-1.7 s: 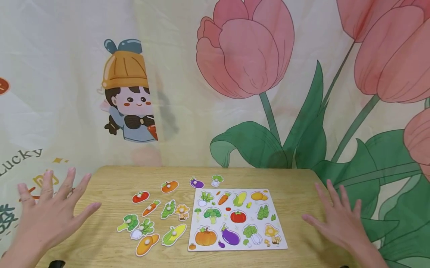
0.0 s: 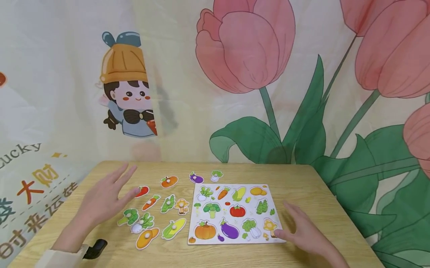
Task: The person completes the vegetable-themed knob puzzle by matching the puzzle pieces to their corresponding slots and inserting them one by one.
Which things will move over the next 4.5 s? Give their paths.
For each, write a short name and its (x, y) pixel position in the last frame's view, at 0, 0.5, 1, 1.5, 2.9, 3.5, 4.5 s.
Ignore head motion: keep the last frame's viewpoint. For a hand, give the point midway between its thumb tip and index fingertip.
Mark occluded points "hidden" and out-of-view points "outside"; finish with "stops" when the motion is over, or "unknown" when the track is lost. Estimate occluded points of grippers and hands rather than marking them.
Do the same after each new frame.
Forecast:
white radish puzzle piece: (142, 223) (142, 223) (142, 223) (142, 223) (145, 219) (168, 201) (203, 194)
left hand: (130, 177) (134, 190) (132, 201) (130, 209) (137, 215) (159, 199) (191, 189)
right hand: (265, 213) (260, 220) stops

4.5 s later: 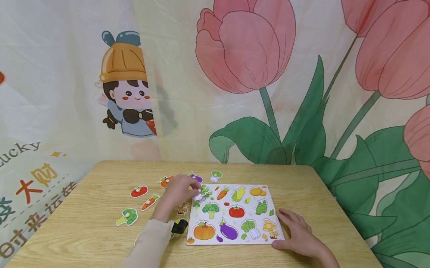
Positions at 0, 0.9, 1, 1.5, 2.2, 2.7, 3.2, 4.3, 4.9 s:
left hand: (190, 190) (193, 190) (193, 190) (193, 191) (193, 191) (193, 187) (187, 181) (142, 192) (142, 201)

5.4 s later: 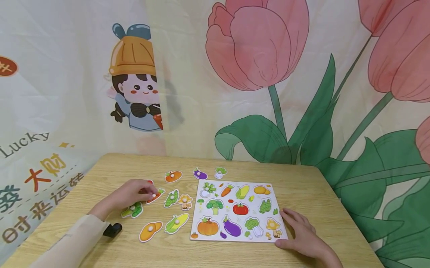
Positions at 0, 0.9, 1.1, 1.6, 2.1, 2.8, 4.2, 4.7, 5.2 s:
carrot puzzle piece: (155, 196) (172, 191) (179, 190) (201, 190) (216, 191) (225, 191) stops
left hand: (147, 195) (162, 188) (170, 188) (190, 188) (206, 189) (215, 188) (215, 188) (215, 189) (212, 184)

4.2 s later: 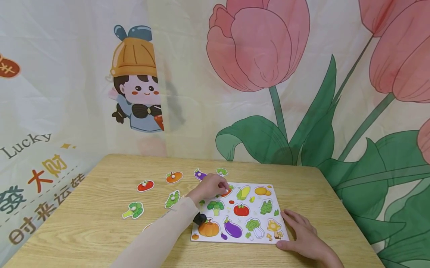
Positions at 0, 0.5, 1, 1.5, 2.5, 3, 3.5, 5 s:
corn puzzle piece: (177, 225) (177, 225) (177, 225) (177, 225) (177, 225) (178, 224) (178, 224) (223, 198)
left hand: (216, 189) (216, 189) (213, 185) (189, 188) (171, 218) (170, 220) (170, 220) (212, 195)

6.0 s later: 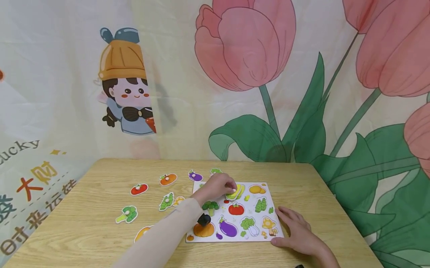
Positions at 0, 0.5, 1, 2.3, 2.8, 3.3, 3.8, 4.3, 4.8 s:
left hand: (224, 190) (225, 189) (227, 189) (228, 189) (227, 186) (205, 177) (171, 186) (143, 209) (139, 229)

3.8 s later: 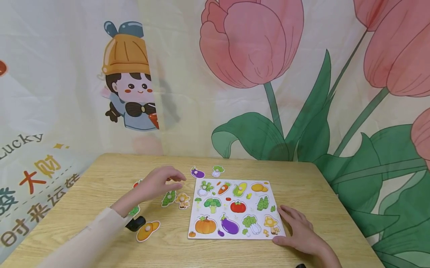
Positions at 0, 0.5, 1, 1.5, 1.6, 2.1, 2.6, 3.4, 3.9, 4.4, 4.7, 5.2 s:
potato puzzle piece: (148, 230) (148, 230) (148, 230) (149, 230) (152, 229) (182, 212) (219, 200) (241, 194) (249, 192) (255, 189) (257, 189) (259, 189)
left hand: (174, 183) (145, 205) (141, 225) (143, 224) (145, 223) (173, 209) (208, 197) (230, 191) (238, 189) (243, 186) (245, 186) (247, 185)

